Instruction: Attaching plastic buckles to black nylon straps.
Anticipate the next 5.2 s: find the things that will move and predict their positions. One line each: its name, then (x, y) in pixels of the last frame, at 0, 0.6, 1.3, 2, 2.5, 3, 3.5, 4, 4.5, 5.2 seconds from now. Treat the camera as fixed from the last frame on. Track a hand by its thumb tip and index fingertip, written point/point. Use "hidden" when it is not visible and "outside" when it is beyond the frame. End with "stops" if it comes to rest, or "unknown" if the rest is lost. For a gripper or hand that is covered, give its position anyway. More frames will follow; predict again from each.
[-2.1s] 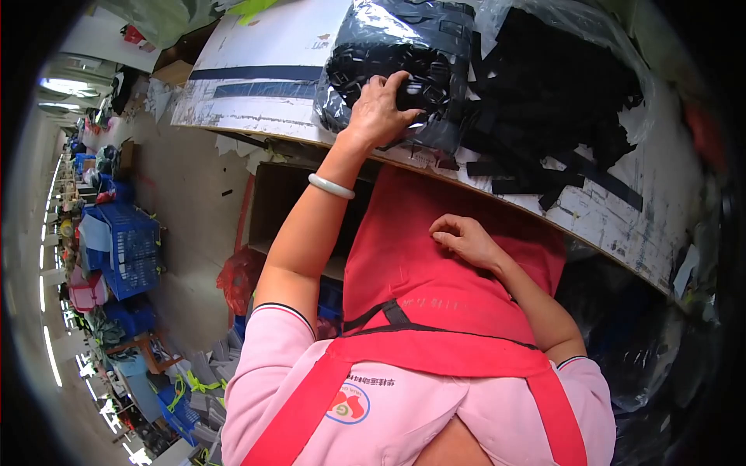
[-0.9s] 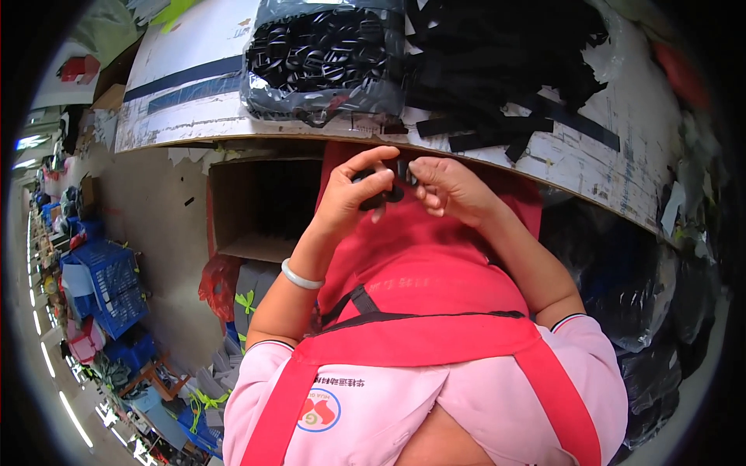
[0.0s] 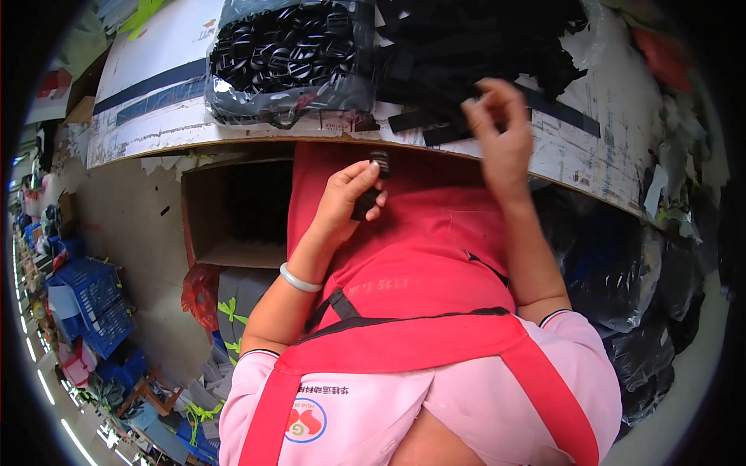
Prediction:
handful of black plastic buckles: (366, 203) (373, 192) (365, 178) (367, 202) (358, 184) (349, 193) (346, 209) (254, 223) (344, 209) (341, 222)
black nylon strap: (480, 105) (418, 184) (418, 193) (388, 169) (396, 189) (387, 195) (388, 181) hidden hidden hidden
black nylon strap: (413, 120) (413, 120) (413, 120) (413, 120) (413, 120) (413, 120) (413, 120) (414, 120) (411, 134) (401, 196)
black plastic buckle: (379, 163) (390, 152) (392, 157) (385, 166) (386, 164) (385, 176) (386, 203) hidden hidden hidden
left hand: (375, 169)/(381, 171) (386, 158)/(394, 167) (388, 170)/(387, 166) (374, 168)/(386, 164) (376, 165)/(380, 158) (379, 187)/(381, 175) (378, 209)/(380, 198) (233, 197)/(250, 187) (356, 173)/(359, 169) (347, 177)/(363, 166)
right hand: (467, 108)/(479, 89) (413, 161)/(412, 171) (405, 159)/(404, 173) (397, 167)/(392, 163) (399, 179)/(408, 187) (400, 170)/(393, 174) (393, 167)/(395, 159) (424, 125)/(428, 105) (413, 145)/(410, 131) (386, 170)/(380, 168)

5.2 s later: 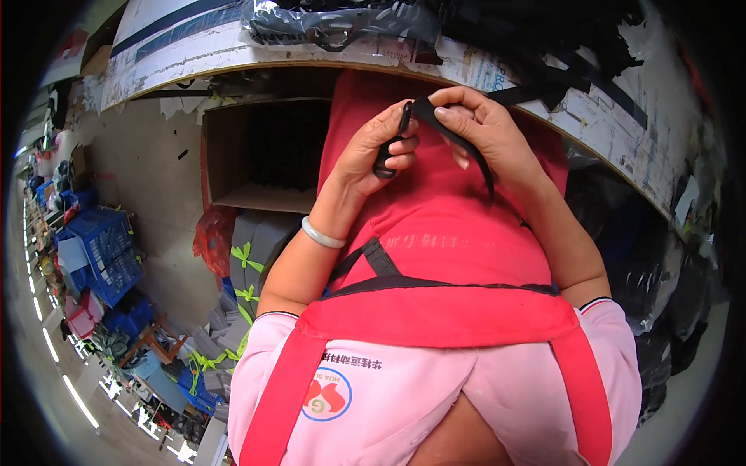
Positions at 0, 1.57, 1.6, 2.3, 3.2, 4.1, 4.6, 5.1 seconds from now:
handful of black plastic buckles: (385, 161) (389, 155) (390, 157) (392, 134) (390, 149) (309, 160) (399, 160) (391, 150)
black nylon strap: (457, 137) (451, 159) (451, 159) (432, 140) (428, 147) hidden hidden hidden
black nylon strap: (513, 94) (513, 94) (513, 94) (513, 94) (513, 94) (504, 100) (437, 138) (436, 146)
black plastic buckle: (407, 114) (410, 116) (409, 117) (423, 113) (426, 134) hidden hidden hidden
black plastic buckle: hidden hidden hidden hidden hidden hidden (408, 123) (407, 107)
left hand: (396, 112)/(414, 104) (399, 105)/(414, 114) (399, 105)/(415, 116) (415, 117)/(418, 107) (420, 144)/(426, 133) (300, 131)/(311, 114) (404, 131)/(416, 136) (400, 117)/(416, 123)
right hand: (444, 107)/(434, 106) (427, 122)/(420, 115) (427, 124)/(420, 116) (435, 125)/(439, 134) (436, 120)/(433, 121) (501, 109)/(491, 93) (428, 134)/(421, 128) (427, 119)/(427, 129)

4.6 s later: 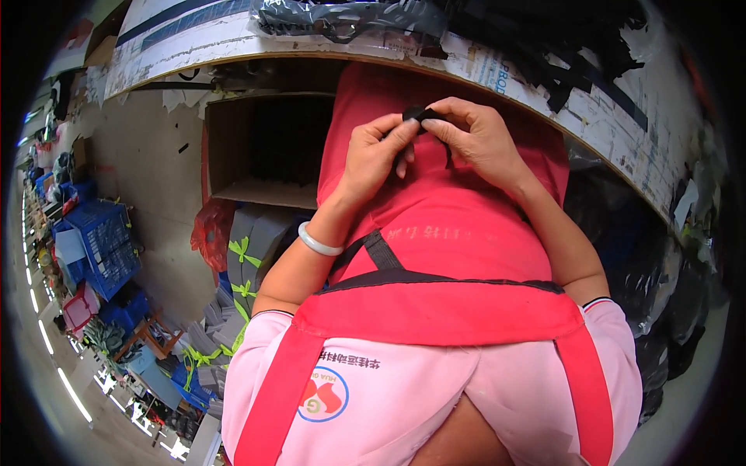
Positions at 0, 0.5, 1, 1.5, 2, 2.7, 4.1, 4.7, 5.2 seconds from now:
handful of black plastic buckles: (402, 151) (395, 141) (390, 136) (389, 144) (389, 123) (390, 138) (439, 137) (401, 121) (404, 120)
black nylon strap: (441, 130) (440, 138) (442, 147) (418, 158) (434, 131) (431, 133) hidden hidden hidden
black nylon strap: hidden hidden hidden hidden hidden hidden (474, 121) (470, 122) (450, 134)
black plastic buckle: (413, 115) (412, 99) (421, 107) (419, 113) (426, 105) (431, 124) hidden hidden hidden
left hand: (408, 122)/(420, 128) (405, 108)/(420, 116) (413, 123)/(418, 105) (404, 107)/(414, 107) (417, 107)/(419, 103) (426, 138)/(429, 126) (456, 144)/(461, 79) (432, 110)/(432, 109) (433, 115)/(434, 105)
right hand: (432, 126)/(425, 120) (432, 111)/(431, 122) (444, 100)/(436, 110) (430, 114)/(424, 111) (437, 116)/(443, 126) (443, 107)/(441, 107) (478, 133)/(468, 119) (477, 106)/(468, 100) (451, 120)/(450, 130)

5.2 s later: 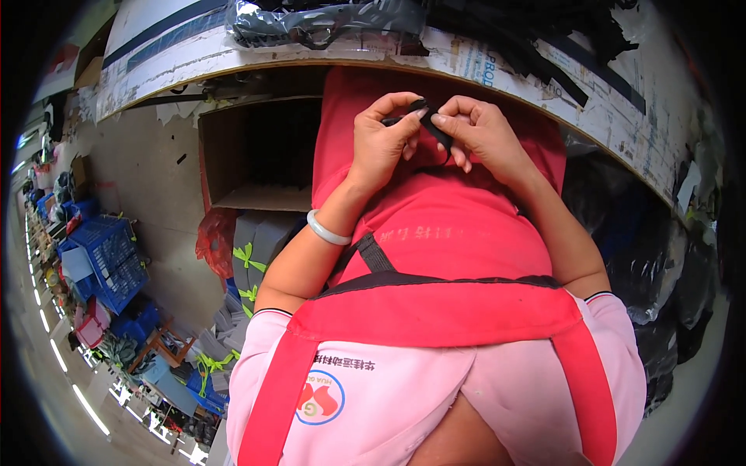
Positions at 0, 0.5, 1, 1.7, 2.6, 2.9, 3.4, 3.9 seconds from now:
handful of black plastic buckles: (392, 121) (404, 124) (394, 139) (389, 123) (382, 145) (373, 164) (401, 147) (402, 157)
black nylon strap: (439, 132) (442, 135) (421, 152) (433, 127) (424, 136) (385, 93) hidden hidden
black plastic buckle: (420, 108) (427, 107) (425, 109) (427, 105) (425, 127) (375, 121) hidden hidden
left hand: (420, 114)/(421, 103) (419, 116)/(428, 85) (409, 105)/(418, 108) (417, 112)/(417, 104) (416, 136)/(419, 126) (370, 123)/(382, 112) (418, 147)/(416, 107) (417, 122)/(429, 118)
right hand: (439, 118)/(439, 128) (445, 103)/(439, 111) (436, 112)/(432, 108) (435, 111)/(443, 120) (440, 109)/(441, 107) (406, 77)/(406, 70) (415, 139)/(414, 139) (436, 128)/(429, 122)

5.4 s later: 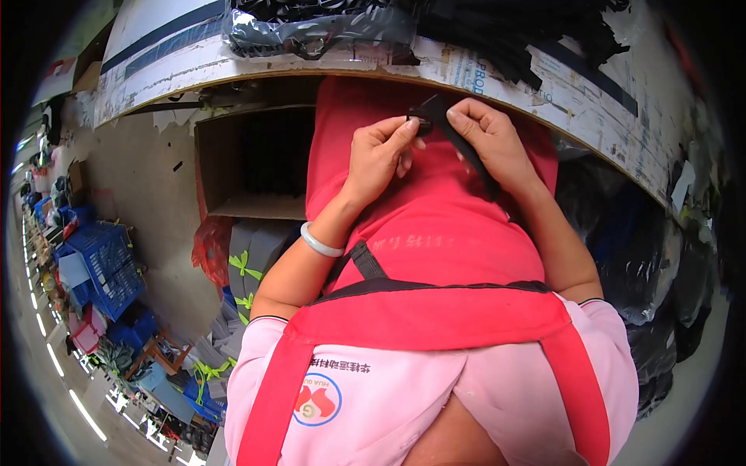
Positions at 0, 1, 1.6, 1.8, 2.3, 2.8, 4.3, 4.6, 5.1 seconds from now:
black nylon strap: (464, 147) (456, 152) (430, 119) (444, 129) (435, 144) (429, 135) hidden hidden hidden
black nylon strap: hidden hidden hidden hidden hidden hidden hidden (471, 54) (488, 52)
black plastic buckle: (420, 119) (421, 119) (421, 125) (420, 120) (422, 117) (423, 124) (268, 156) hidden hidden
black plastic buckle: hidden hidden (398, 154) (402, 160) hidden hidden (240, 177) (301, 163) (376, 134)
left hand: (415, 126)/(426, 131) (418, 134)/(418, 125) (412, 118)/(422, 118) (416, 118)/(429, 127) (412, 117)/(417, 113) (417, 133)/(418, 117) (253, 166)/(249, 152) (290, 142)/(294, 135) (380, 152)/(393, 111)
right hand: (451, 117)/(447, 127) (438, 115)/(431, 121) (439, 130)/(438, 120) (438, 121)/(439, 112) (439, 138)/(445, 152) (433, 125)/(441, 136) (445, 62)/(445, 22) (474, 69)/(467, 39) (505, 44)/(489, 29)

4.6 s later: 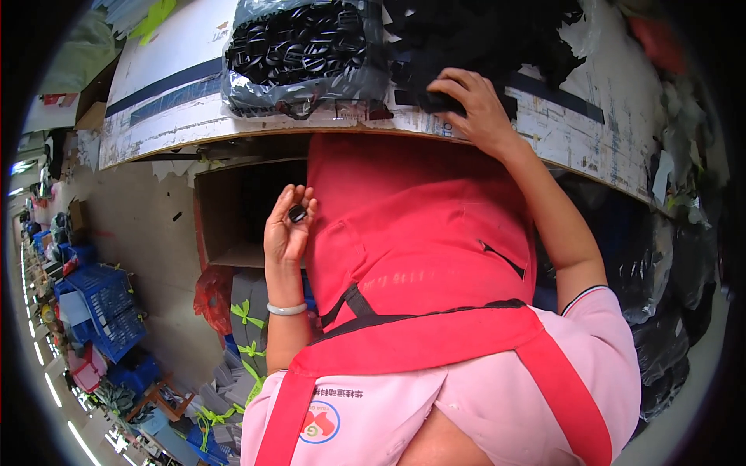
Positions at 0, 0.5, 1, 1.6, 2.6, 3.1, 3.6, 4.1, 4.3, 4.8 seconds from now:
black nylon strap: (441, 100) (455, 96) (450, 94) (430, 199) (408, 190) (397, 197) (385, 186) hidden hidden hidden
black plastic buckle: (297, 213) (362, 184) (386, 175) (387, 166) (389, 170) (393, 180) (383, 207) hidden hidden hidden
handful of black plastic buckles: hidden hidden hidden hidden hidden hidden hidden (293, 54) (298, 56) (269, 48)
left hand: (287, 195)/(290, 187) (367, 200)/(376, 161) (382, 176)/(387, 174) (386, 180)/(384, 167) (383, 174)/(387, 169) (391, 195)/(392, 182) (374, 216)/(378, 207) (297, 120)/(283, 96) (317, 73)/(293, 37) (274, 30)/(274, 23)
right hand: (445, 113)/(435, 87) (469, 86)/(454, 75) (444, 71)/(437, 59) (403, 165)/(402, 176) (407, 175)/(411, 180) (405, 174)/(400, 173) (395, 162)/(394, 164) (380, 205)/(375, 202) (385, 199)/(379, 199) (387, 189)/(382, 192)

